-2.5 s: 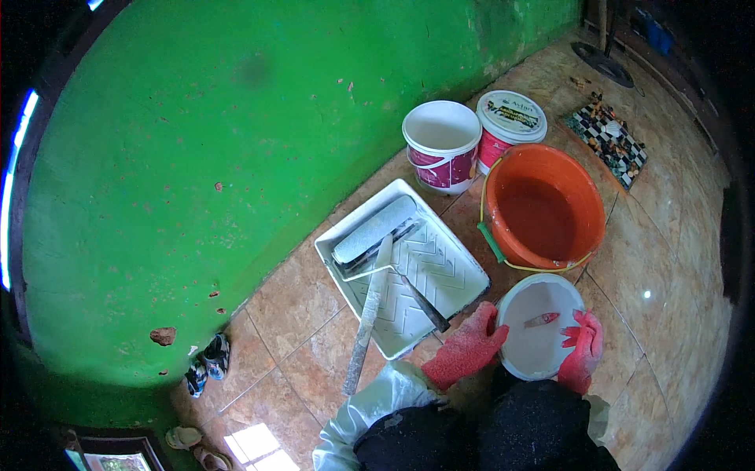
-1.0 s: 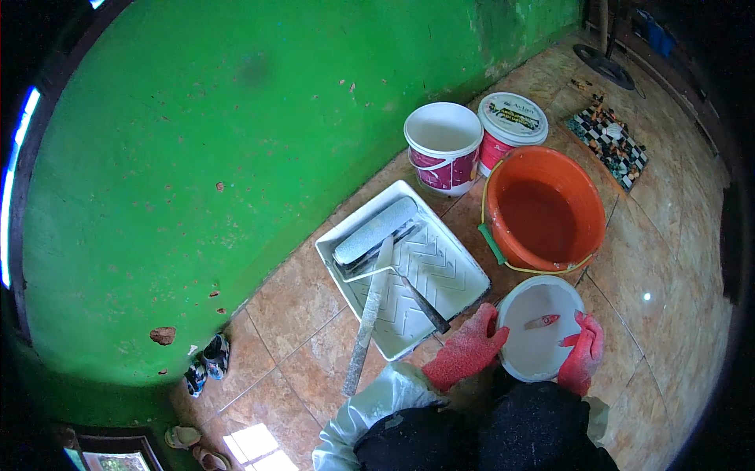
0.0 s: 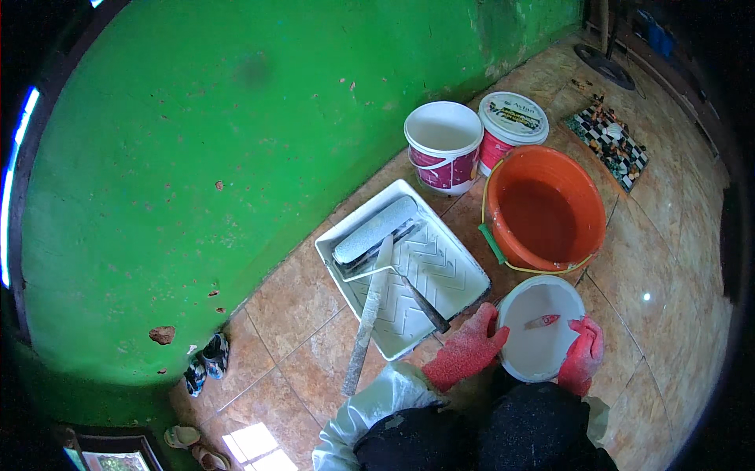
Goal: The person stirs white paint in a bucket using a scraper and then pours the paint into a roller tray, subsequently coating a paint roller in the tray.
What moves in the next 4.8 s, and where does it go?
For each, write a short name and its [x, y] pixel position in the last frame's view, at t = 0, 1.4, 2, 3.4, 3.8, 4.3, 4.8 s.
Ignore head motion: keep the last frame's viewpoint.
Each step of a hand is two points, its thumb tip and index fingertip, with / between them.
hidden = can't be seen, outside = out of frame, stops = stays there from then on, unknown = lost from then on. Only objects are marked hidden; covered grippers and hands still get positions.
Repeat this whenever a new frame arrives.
right hand: [584, 331]/[582, 320] [582, 331]/[581, 320] [580, 329]/[579, 313] [571, 339]/[566, 341] stops

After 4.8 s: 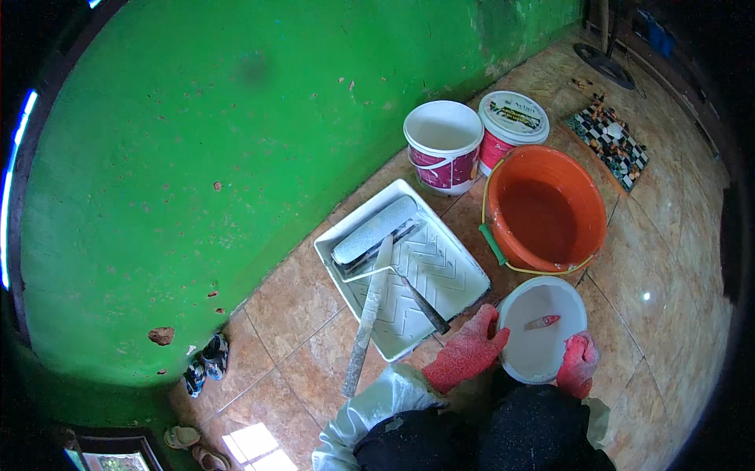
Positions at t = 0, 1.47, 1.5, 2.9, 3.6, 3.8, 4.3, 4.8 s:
right hand: [574, 341]/[569, 344] [573, 341]/[569, 342] [573, 341]/[569, 343] [580, 335]/[576, 325] [578, 335]/[574, 328] [578, 335]/[574, 328] [577, 335]/[574, 328] [578, 335]/[579, 322]

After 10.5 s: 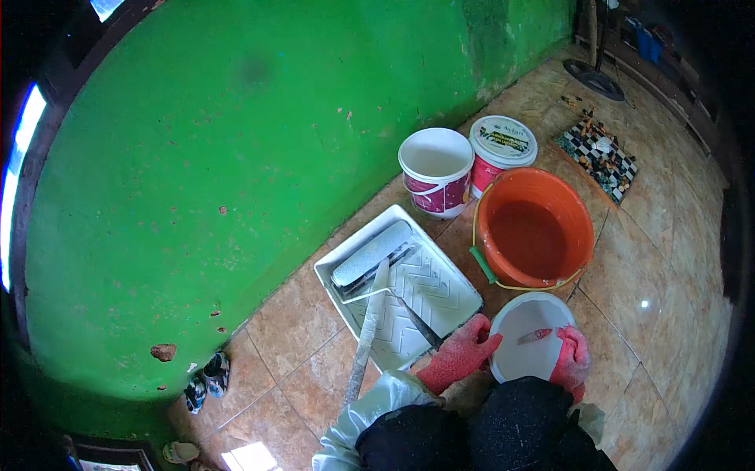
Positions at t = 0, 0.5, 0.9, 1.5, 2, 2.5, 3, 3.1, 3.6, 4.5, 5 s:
right hand: [564, 343]/[565, 330] [560, 343]/[565, 323] [561, 348]/[561, 339] [560, 351]/[558, 351] [560, 349]/[556, 348] [560, 348]/[556, 351] [560, 347]/[556, 350] [560, 347]/[556, 350] [560, 347]/[557, 350] [566, 352]/[565, 347] [563, 360]/[564, 355]

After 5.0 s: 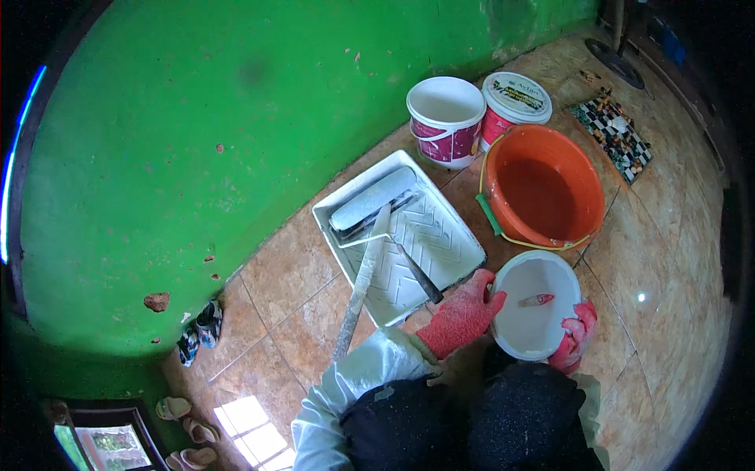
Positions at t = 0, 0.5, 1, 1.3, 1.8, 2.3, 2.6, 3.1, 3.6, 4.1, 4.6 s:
white and magenta bucket of white paint: [534, 306] [533, 305] [492, 315] [483, 318] [475, 313] [476, 310] [479, 307] [470, 304] [458, 303] [463, 297] [468, 286]
left hand: [502, 296]/[489, 284] [497, 294]/[486, 287] [444, 307]/[442, 310] [431, 308]/[433, 316] [421, 300]/[430, 307] [418, 289]/[429, 297] [423, 292]/[430, 292] [411, 288]/[420, 293] [401, 297]/[410, 302] [402, 290]/[412, 289] [408, 282]/[415, 273]
right hand: [564, 331]/[565, 326] [579, 317]/[571, 323] [547, 302]/[550, 309] [530, 284]/[530, 291] [510, 260]/[509, 259] [495, 242]/[498, 243] [492, 240]/[493, 239] [477, 242]/[472, 231] [453, 243]/[448, 230] [466, 230]/[455, 214] [471, 217]/[458, 199]

